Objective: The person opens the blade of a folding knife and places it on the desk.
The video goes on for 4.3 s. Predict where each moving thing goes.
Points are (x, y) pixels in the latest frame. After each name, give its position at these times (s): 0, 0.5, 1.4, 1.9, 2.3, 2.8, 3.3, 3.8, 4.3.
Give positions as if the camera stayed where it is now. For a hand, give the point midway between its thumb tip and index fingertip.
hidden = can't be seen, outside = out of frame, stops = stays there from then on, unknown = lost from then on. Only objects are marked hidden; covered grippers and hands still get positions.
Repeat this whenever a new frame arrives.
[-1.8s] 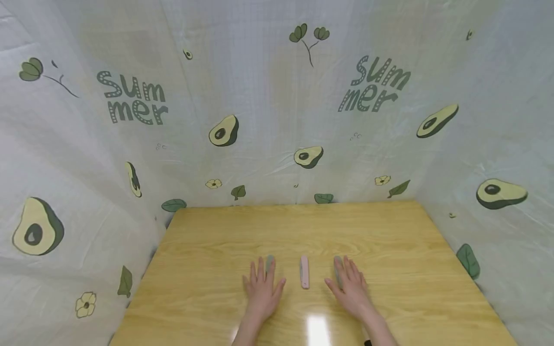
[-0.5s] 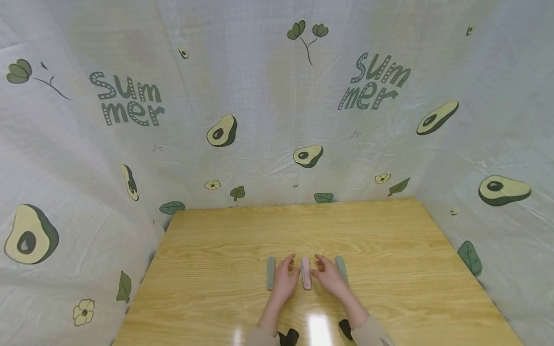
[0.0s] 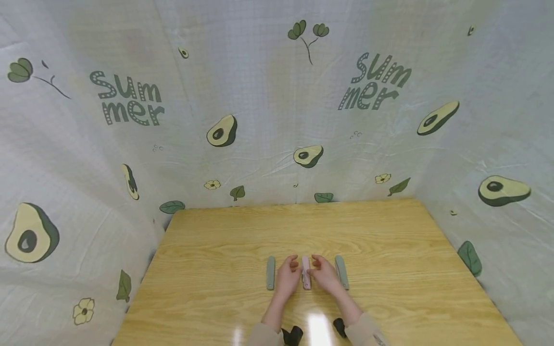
right hand: (313, 267) (312, 267) (311, 263) (310, 262) (310, 263) (311, 263) (312, 262) (314, 260) (321, 257)

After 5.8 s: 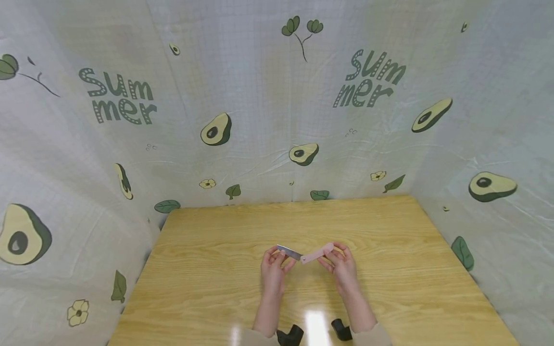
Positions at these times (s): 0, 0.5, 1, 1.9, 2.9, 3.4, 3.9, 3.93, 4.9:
pink folding knife: (306, 258) (305, 253) (305, 250) (304, 248) stops
right hand: (331, 250) (335, 249) (335, 250) (334, 250) (327, 253) (325, 256) (324, 257) (324, 257) (314, 258)

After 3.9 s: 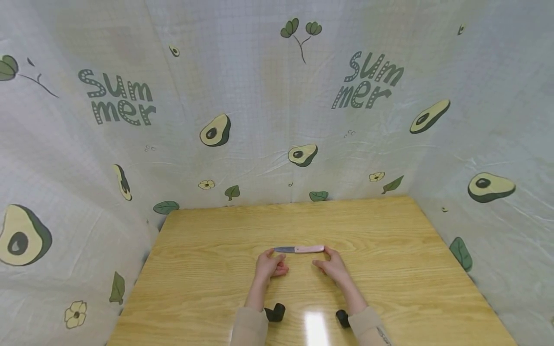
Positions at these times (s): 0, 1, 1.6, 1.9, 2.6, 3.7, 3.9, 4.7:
green folding knife: (268, 270) (268, 270) (268, 270) (268, 270) (274, 269) (277, 272) (279, 273) (285, 277)
left hand: (279, 256) (272, 256) (260, 263) (264, 264) (270, 269) (272, 267) (273, 266) (281, 267)
right hand: (323, 257) (313, 259) (287, 270) (282, 270) (278, 272) (279, 264) (280, 262) (284, 264)

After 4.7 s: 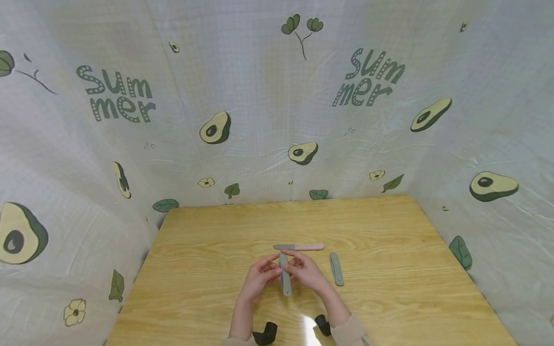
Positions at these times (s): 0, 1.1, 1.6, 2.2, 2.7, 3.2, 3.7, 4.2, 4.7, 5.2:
green folding knife: (286, 275) (290, 275) (291, 275) (295, 278) (295, 275) (294, 271) (295, 266) (297, 260) (296, 256) (297, 255)
left hand: (281, 266) (286, 264) (287, 263) (277, 261) (274, 259) (272, 258) stops
right hand: (283, 262) (290, 262) (293, 262) (304, 257) (309, 255) (313, 256) (318, 255) (323, 253) stops

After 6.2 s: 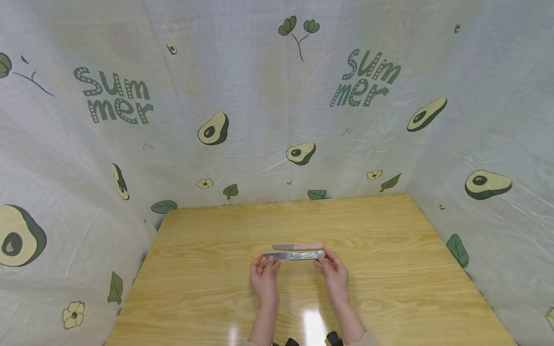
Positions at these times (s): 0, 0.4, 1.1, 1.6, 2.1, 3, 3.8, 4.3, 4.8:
left hand: (268, 260) (272, 262) (273, 268) (274, 270) (275, 272) (276, 270) (297, 267) (313, 267) (334, 271)
right hand: (324, 256) (327, 258) (323, 265) (323, 269) (323, 270) (325, 266) (338, 262) (348, 263) (349, 264)

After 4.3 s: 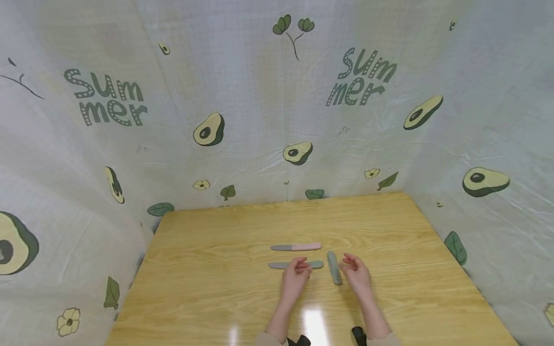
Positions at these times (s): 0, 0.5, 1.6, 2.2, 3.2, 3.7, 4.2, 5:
green folding knife: (334, 268) (334, 268) (334, 268) (336, 269) (332, 269) (327, 272) (322, 271) (317, 273)
left hand: (311, 268) (332, 271) (337, 268) (336, 269) (330, 261) (326, 264) (320, 260) (312, 259)
right hand: (347, 263) (347, 264) (343, 263) (345, 265) (337, 259) (330, 260) (324, 259) (318, 259)

